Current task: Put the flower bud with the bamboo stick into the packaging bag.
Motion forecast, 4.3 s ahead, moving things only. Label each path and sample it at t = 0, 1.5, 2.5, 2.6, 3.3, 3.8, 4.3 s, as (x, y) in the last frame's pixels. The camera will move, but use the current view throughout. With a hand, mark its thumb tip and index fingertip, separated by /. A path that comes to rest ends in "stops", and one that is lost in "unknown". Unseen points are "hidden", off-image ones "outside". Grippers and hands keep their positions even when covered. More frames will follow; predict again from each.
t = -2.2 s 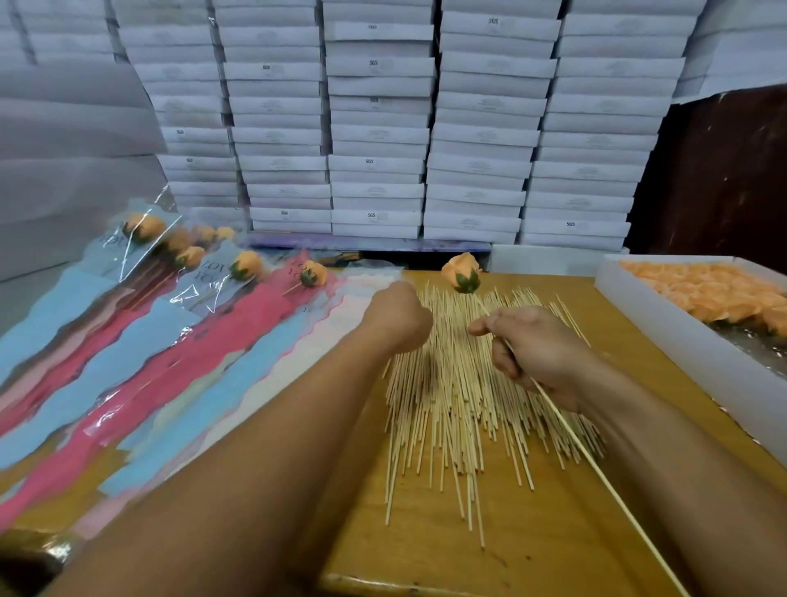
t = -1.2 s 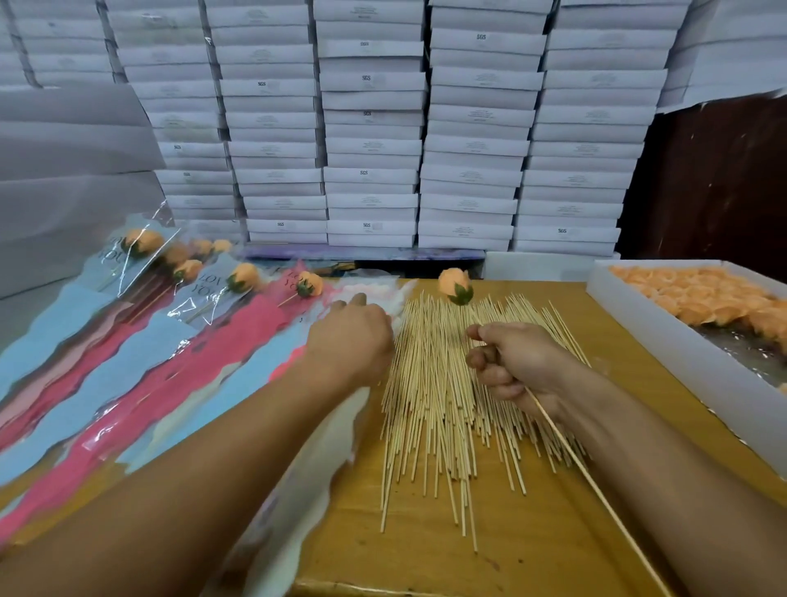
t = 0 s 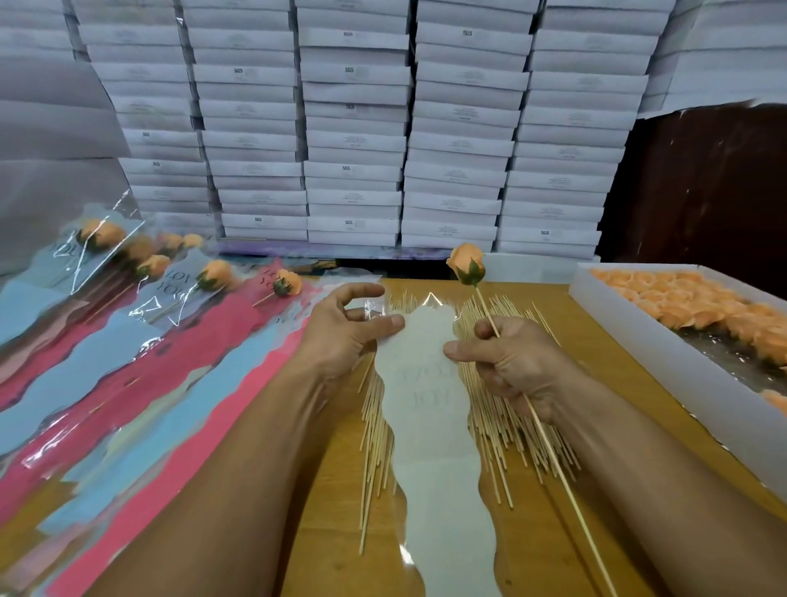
orange rose on bamboo stick: (467, 266) (442, 301) (514, 218) (513, 203) (486, 205) (447, 258) (465, 291)
pale cream packaging bag: (437, 449) (429, 458) (402, 496) (391, 496) (405, 494) (447, 473) (438, 488)
left hand: (404, 325)/(388, 296) (389, 316)/(393, 304) (417, 352)/(421, 348) (419, 366)/(426, 363) (428, 360)/(433, 354) (422, 332)/(426, 331) (440, 361)/(449, 360)
right hand: (443, 348)/(481, 334) (441, 366)/(466, 368) (500, 263)/(488, 266) (500, 250)/(485, 250) (472, 255)/(458, 253) (428, 313)/(405, 325) (472, 285)/(455, 292)

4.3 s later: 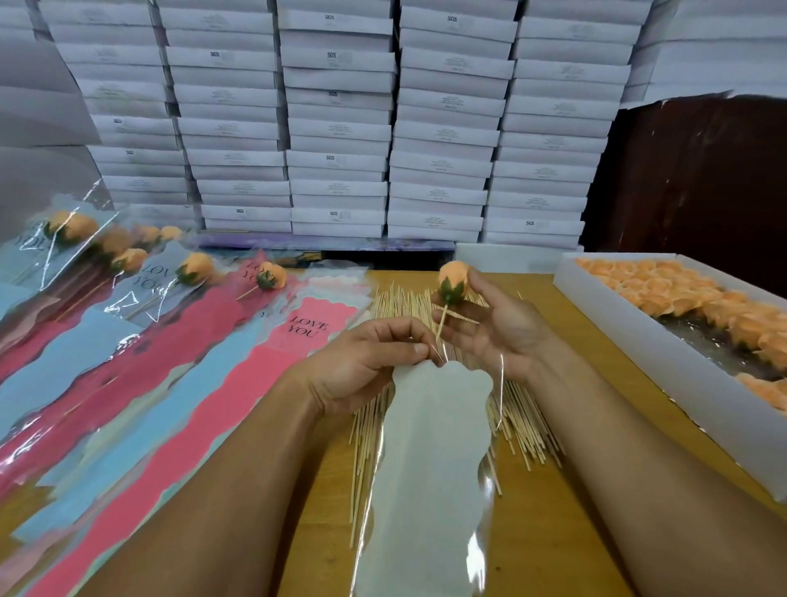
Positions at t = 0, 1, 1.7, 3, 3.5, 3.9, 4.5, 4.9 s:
orange rose on bamboo stick: (453, 282) (441, 328) (495, 318) (34, 154) (41, 173) (47, 191) (57, 220) (57, 220)
pale cream packaging bag: (428, 480) (439, 460) (384, 449) outside outside outside outside outside
left hand: (428, 353)/(437, 351) (420, 319)/(426, 319) (458, 349)/(435, 350) outside outside outside (150, 247)/(144, 226) (423, 315)/(420, 305)
right hand: (460, 276)/(443, 283) (449, 275)/(437, 323) (477, 297)/(472, 303) (460, 312)/(453, 313) (464, 309)/(453, 312) (464, 305)/(456, 306) (488, 317)/(486, 336) (488, 323)/(486, 339)

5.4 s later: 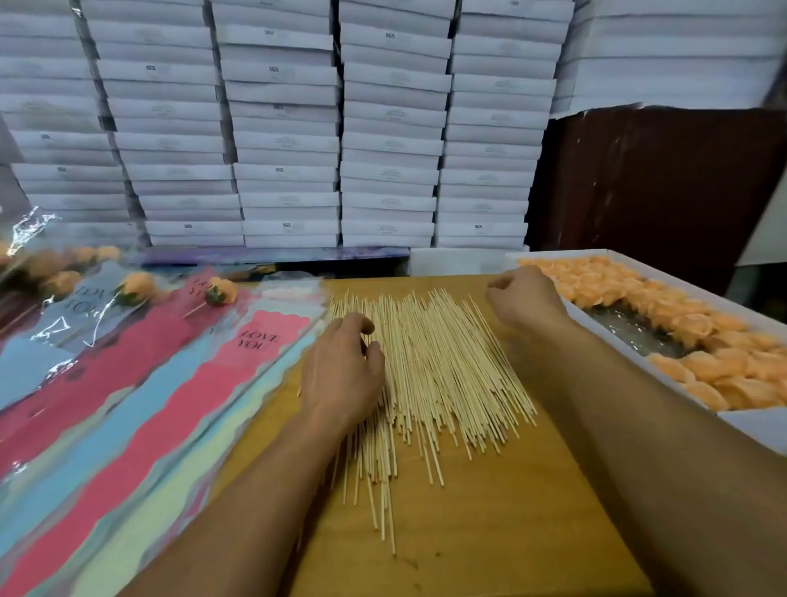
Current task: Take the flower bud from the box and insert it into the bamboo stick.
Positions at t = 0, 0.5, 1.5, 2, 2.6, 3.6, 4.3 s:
orange flower bud: hidden hidden (627, 309) (425, 343) (383, 324) (378, 323) (322, 287)
bamboo stick: hidden hidden hidden hidden hidden (464, 427) (440, 436)
left hand: (371, 335)/(368, 321) (376, 335)/(371, 321) (387, 332)/(383, 324) (423, 358)/(419, 324) (388, 331)/(383, 325) (384, 327)/(380, 331) (327, 280)/(332, 295)
right hand: (496, 292)/(488, 290) (646, 370)/(644, 358) (606, 313)/(627, 309) (410, 336)/(420, 355) (400, 339)/(424, 335) (436, 333)/(418, 328) (366, 337)/(354, 347)

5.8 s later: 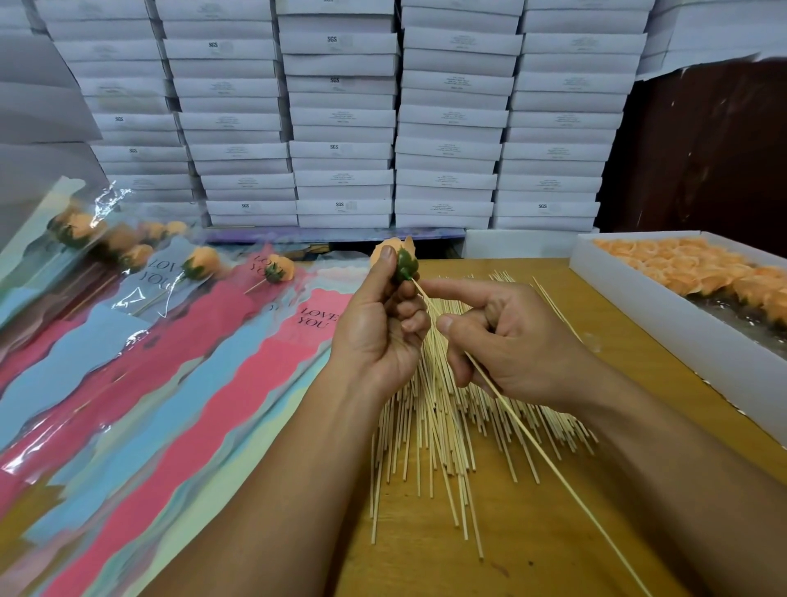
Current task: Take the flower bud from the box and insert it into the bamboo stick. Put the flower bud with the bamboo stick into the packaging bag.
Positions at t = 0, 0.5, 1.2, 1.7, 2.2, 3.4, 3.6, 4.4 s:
orange flower bud: (395, 259) (395, 258) (397, 259) (394, 266) (440, 258) (462, 262) (485, 255) (504, 249)
bamboo stick: (526, 433) (528, 434) (529, 437) (524, 440) (567, 424) (533, 427) (540, 430) (542, 427)
pink LOVE YOU packaging bag: (209, 425) (209, 425) (209, 425) (209, 425) (209, 425) (304, 448) (330, 534) (475, 456)
left hand: (398, 251)/(413, 262) (401, 252)/(410, 265) (404, 254)/(411, 268) (408, 269)/(406, 278) (439, 295)/(444, 305) (343, 275)/(331, 305) (410, 316)/(407, 326) (435, 313)/(422, 280)
right hand: (438, 317)/(413, 274) (438, 316)/(413, 274) (439, 316)/(418, 272) (435, 326)/(419, 296) (474, 302)/(453, 298) (475, 314)/(461, 312) (467, 279)/(465, 296) (462, 331)/(463, 316)

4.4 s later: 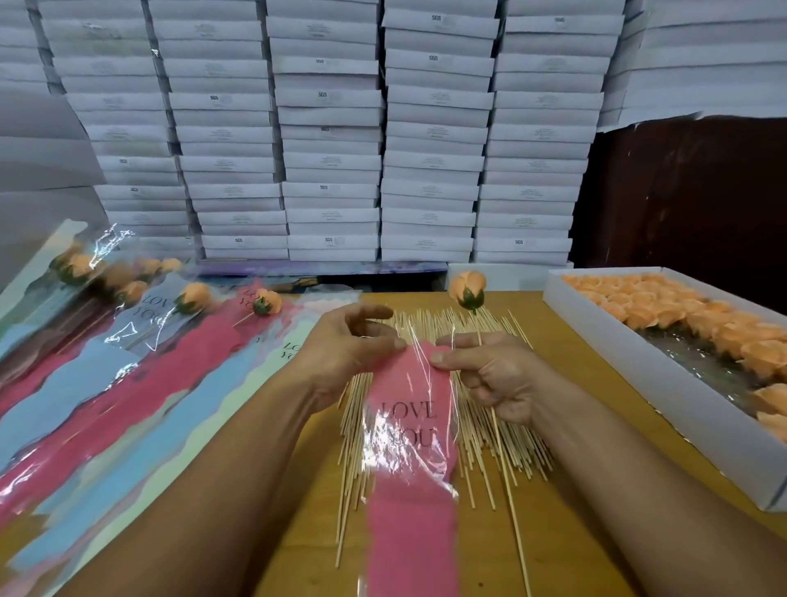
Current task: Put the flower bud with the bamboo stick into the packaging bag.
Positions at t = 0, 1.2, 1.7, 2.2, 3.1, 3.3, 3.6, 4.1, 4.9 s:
orange flower bud: (467, 289) (431, 314) (442, 303) (454, 230) (425, 235) (413, 249) (399, 270) (447, 320) (424, 340)
bamboo stick: (503, 455) (513, 476) (523, 466) (474, 358) (422, 355) (413, 412) (413, 424) (395, 463) (434, 469)
pink LOVE YOU packaging bag: (413, 480) (419, 506) (441, 509) (372, 536) (416, 529) (407, 530) (423, 513) (383, 542) (432, 524)
left hand: (405, 348)/(395, 317) (389, 347)/(383, 353) (383, 344)/(380, 358) (408, 387)/(408, 392) (405, 369)/(403, 372) (402, 364)/(400, 368) (400, 351)/(410, 352) (416, 382)/(414, 384) (414, 361)/(412, 367)
right hand: (428, 365)/(433, 350) (418, 385)/(415, 381) (455, 348)/(432, 361) (459, 276)/(437, 271) (415, 290)/(393, 284) (401, 310)/(380, 315) (395, 330)/(374, 340) (445, 300)/(426, 315) (423, 310)/(408, 338)

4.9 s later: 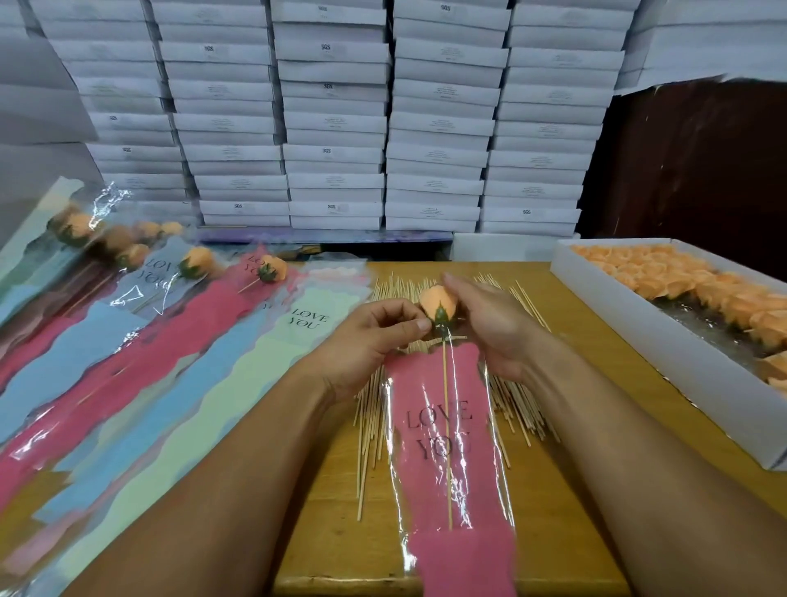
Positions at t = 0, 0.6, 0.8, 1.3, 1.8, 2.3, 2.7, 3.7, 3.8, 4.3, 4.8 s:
orange flower bud: (439, 305) (419, 356) (414, 354) (476, 295) (494, 271) (411, 203) (132, 131) (56, 195) (56, 197) (70, 187) (70, 187)
bamboo stick: (448, 431) (391, 453) (390, 452) (436, 355) (457, 315) (367, 250) (221, 243) (30, 235) stops
pink LOVE YOU packaging bag: (450, 480) (374, 483) (375, 482) (374, 434) (373, 415) (300, 360) outside outside outside outside outside
left hand: (431, 325)/(428, 332) (413, 307)/(413, 315) (413, 303)/(415, 307) (445, 314)/(439, 333) (413, 386)/(402, 382) (336, 311)/(326, 330) (45, 237)/(42, 256) (37, 298)/(28, 284) (40, 309)/(29, 299) (90, 290)/(50, 251) (422, 310)/(415, 293)
right hand: (438, 275)/(422, 303) (409, 303)/(407, 333) (411, 339)/(418, 333) (476, 287)/(491, 277) (501, 264)/(488, 282) (404, 319)/(392, 339) (404, 336)/(392, 344) (462, 301)/(444, 288) (463, 301)/(446, 288) (465, 296)/(452, 284) (466, 300)/(457, 290)

